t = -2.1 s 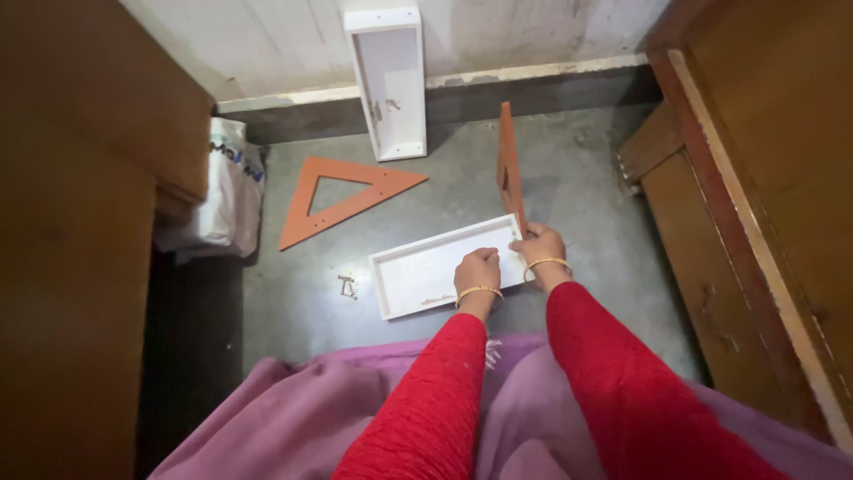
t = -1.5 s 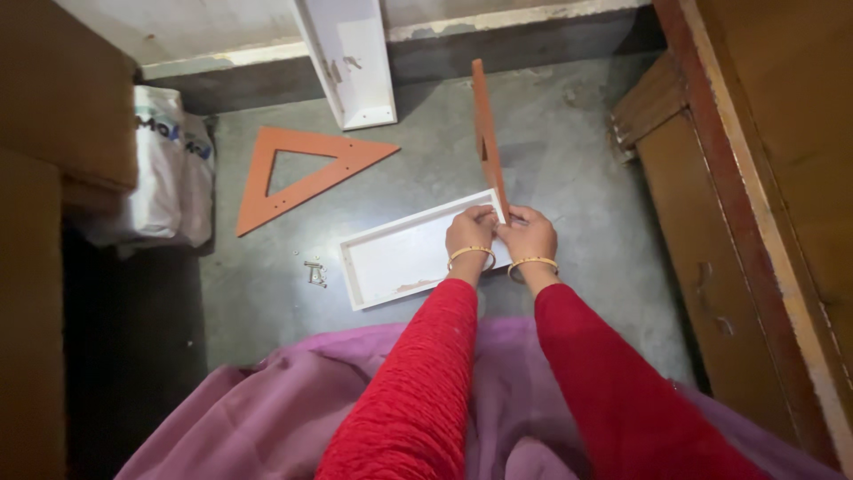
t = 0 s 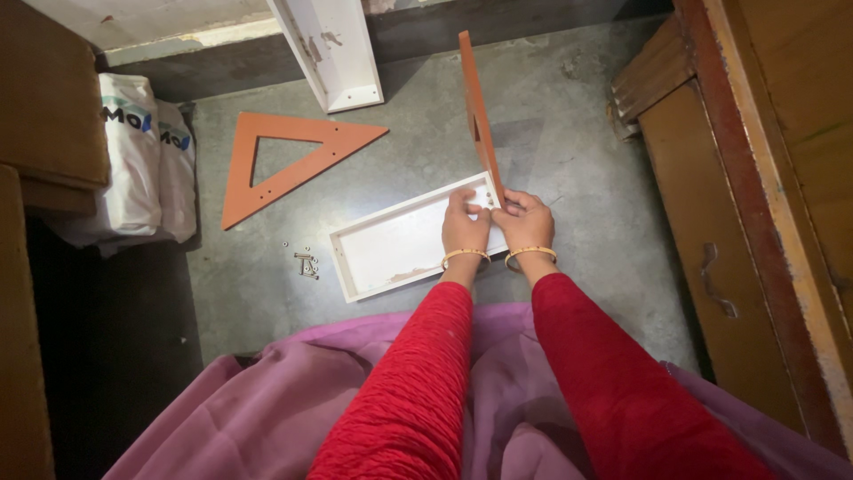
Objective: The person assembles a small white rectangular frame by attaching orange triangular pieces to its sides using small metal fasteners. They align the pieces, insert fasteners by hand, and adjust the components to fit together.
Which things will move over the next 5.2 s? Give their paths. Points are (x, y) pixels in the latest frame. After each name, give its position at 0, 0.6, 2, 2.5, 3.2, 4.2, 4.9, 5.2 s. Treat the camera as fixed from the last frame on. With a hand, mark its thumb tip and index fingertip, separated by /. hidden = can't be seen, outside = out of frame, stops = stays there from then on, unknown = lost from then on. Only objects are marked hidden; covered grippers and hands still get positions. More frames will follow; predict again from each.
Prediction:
left hand: (484, 211)/(473, 195) (483, 211)/(474, 196) (485, 210)/(482, 192) (485, 209)/(476, 193) (481, 194)/(476, 197) (317, 259)/(317, 263) (444, 214)/(440, 212) (487, 215)/(485, 205)

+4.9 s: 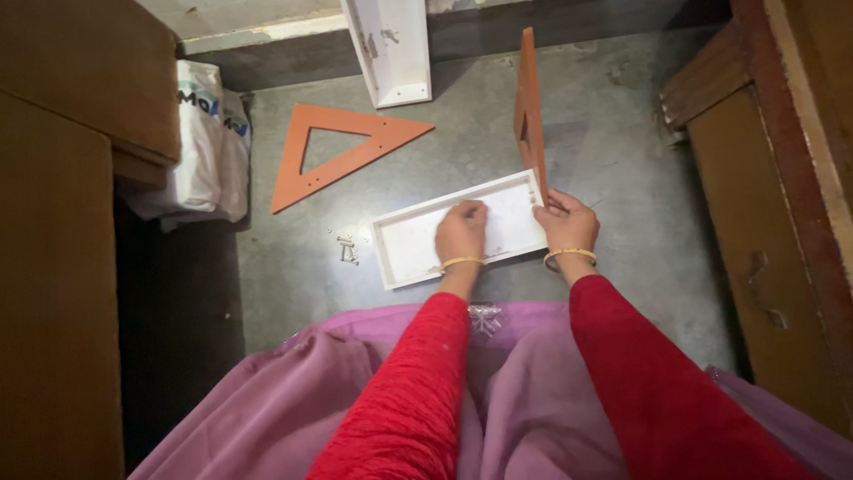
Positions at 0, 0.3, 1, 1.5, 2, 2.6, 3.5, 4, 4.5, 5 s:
left hand: (483, 207)/(479, 204) (526, 211)/(524, 200) (524, 196)/(525, 208) (513, 209)/(517, 198) (518, 215)/(518, 207) (525, 213)/(526, 216) (525, 218)/(523, 200) (529, 213)/(527, 213) (530, 209)/(523, 202) (525, 200)/(515, 205)

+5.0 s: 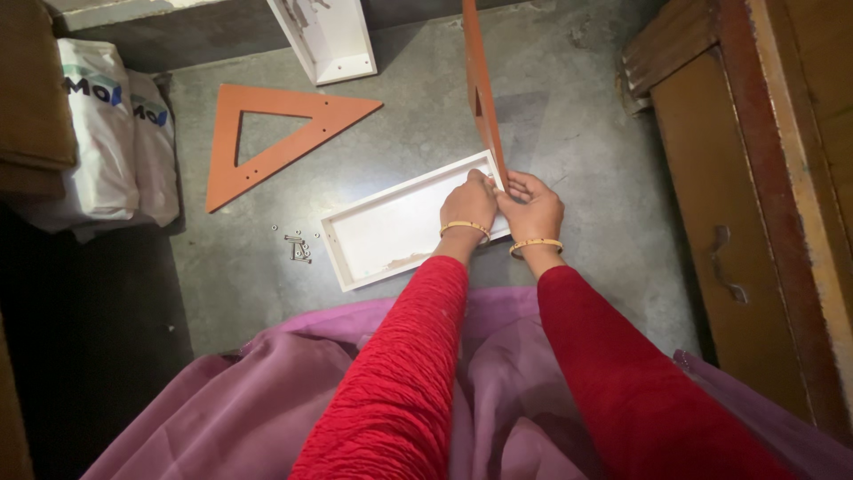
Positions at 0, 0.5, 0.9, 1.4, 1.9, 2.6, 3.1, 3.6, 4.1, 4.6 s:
orange triangular panel: (482, 91) (482, 91) (479, 90) (480, 89) (480, 90) (470, 89) (471, 104) (469, 101) (469, 95) (458, 91)
left hand: (489, 181)/(480, 186) (486, 172)/(479, 188) (482, 186)/(473, 178) (491, 187)/(486, 186) (489, 181)/(481, 191) (386, 197)/(380, 199) (310, 237)/(310, 241) (318, 229)/(315, 234) (487, 179)/(485, 170) (485, 178)/(481, 169)
right hand: (496, 192)/(506, 173) (499, 191)/(507, 170) (495, 191)/(506, 169) (496, 189)/(507, 170) (496, 191)/(506, 172) (480, 189)/(493, 168) (431, 203)/(426, 184) (486, 186)/(519, 160) (509, 176)/(510, 161) (505, 167)/(502, 163)

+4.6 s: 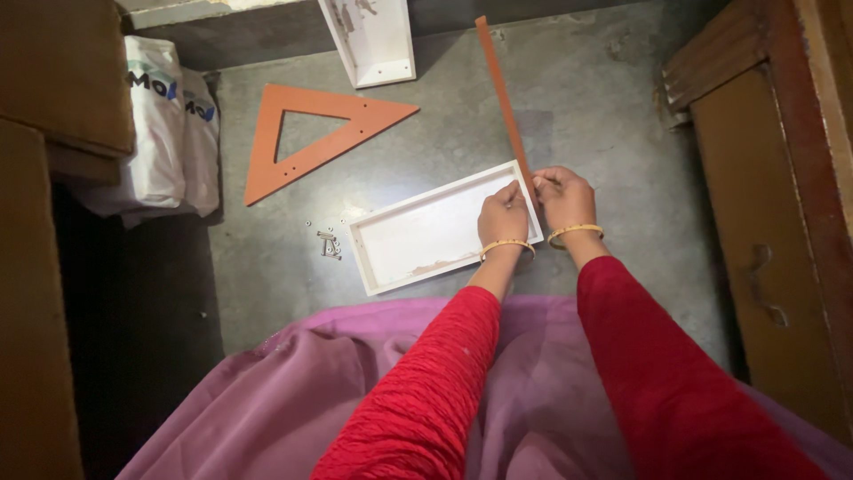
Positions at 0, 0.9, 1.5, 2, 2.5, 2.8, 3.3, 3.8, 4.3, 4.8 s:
orange triangular panel: (508, 112) (508, 112) (508, 112) (508, 112) (514, 104) (510, 109) (518, 105) (480, 149) (490, 138) (478, 140)
small metal bolt: hidden hidden hidden hidden hidden hidden hidden (548, 180) (515, 186) (418, 191)
left hand: (519, 192)/(515, 183) (486, 190)/(500, 197) (332, 235)/(329, 227) (364, 215)/(354, 210) (523, 210)/(515, 191) (522, 209)/(519, 190) (540, 207)/(520, 193) (529, 213)/(509, 196) (521, 209)/(506, 194) (421, 195)/(418, 185)
right hand: (541, 182)/(537, 178) (492, 202)/(490, 193) (476, 191)/(476, 180) (552, 176)/(555, 166) (548, 191)/(548, 179) (543, 190)/(538, 180) (544, 189)/(539, 185) (561, 174)/(551, 174) (528, 178)/(524, 178) (429, 189)/(428, 183)

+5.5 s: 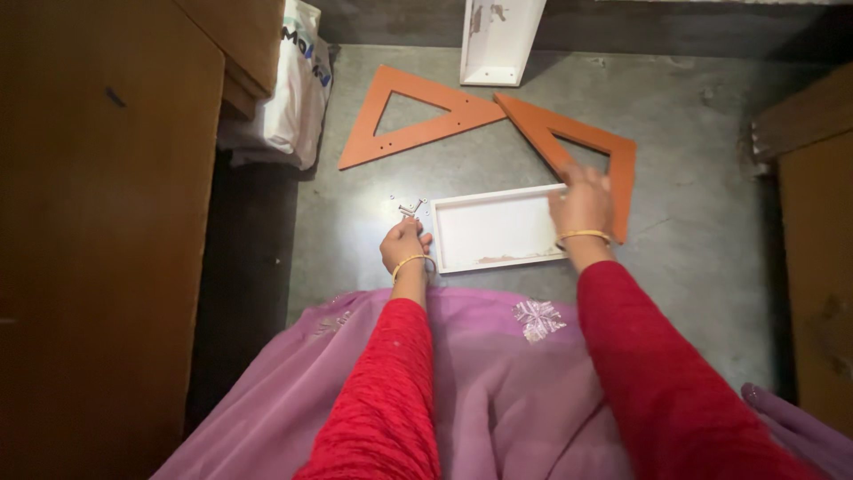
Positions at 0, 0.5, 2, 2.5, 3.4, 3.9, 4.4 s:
orange triangular panel: (580, 151) (582, 143) (419, 97) (422, 96) (431, 114) stops
white rectangular tray: (513, 228) (513, 228) (513, 228) (513, 228) (522, 233) (559, 212) (621, 165)
white rectangular tray with scuffed base: (500, 36) (500, 36) outside outside (521, 210) (559, 193) (621, 145)
left hand: (411, 221)/(416, 220) (409, 220)/(405, 214) (416, 125)/(410, 126) (432, 131)/(408, 128) (441, 248)/(434, 243) (480, 220)/(473, 216) (536, 188)/(526, 182)
right hand: (555, 196)/(563, 173) (605, 186)/(604, 171) outside outside (605, 216)/(622, 214) (635, 205)/(651, 194) (694, 146)/(741, 135)

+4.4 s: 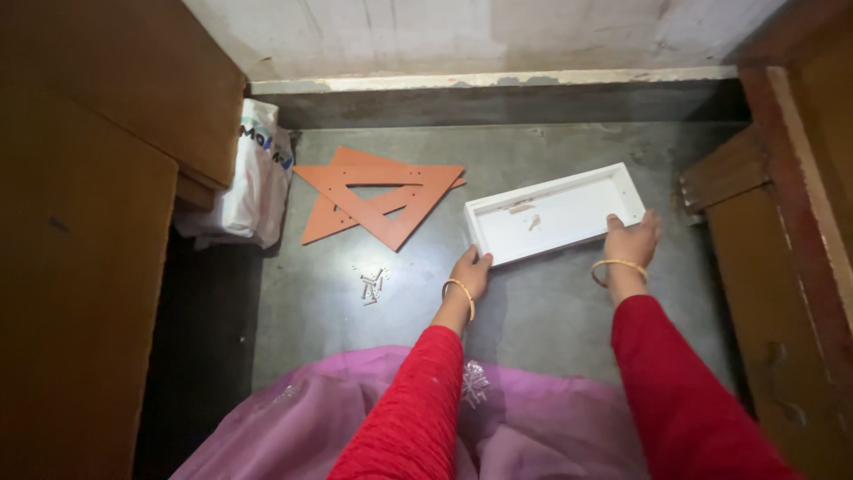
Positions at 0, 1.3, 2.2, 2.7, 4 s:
orange triangular panel: (382, 196) (382, 196) (391, 194) (373, 163) (396, 265)
bunch of small metal bolts and nuts: (371, 285) (360, 280) (358, 276) hidden (328, 302)
left hand: (486, 255)/(478, 248) (363, 287)/(345, 264) (365, 279)/(347, 277) (378, 204)/(347, 177) (415, 293)/(398, 241)
right hand: (613, 214)/(649, 204) (366, 277)/(358, 265) (389, 248)/(390, 213) (392, 258)/(402, 229) (482, 288)/(495, 268)

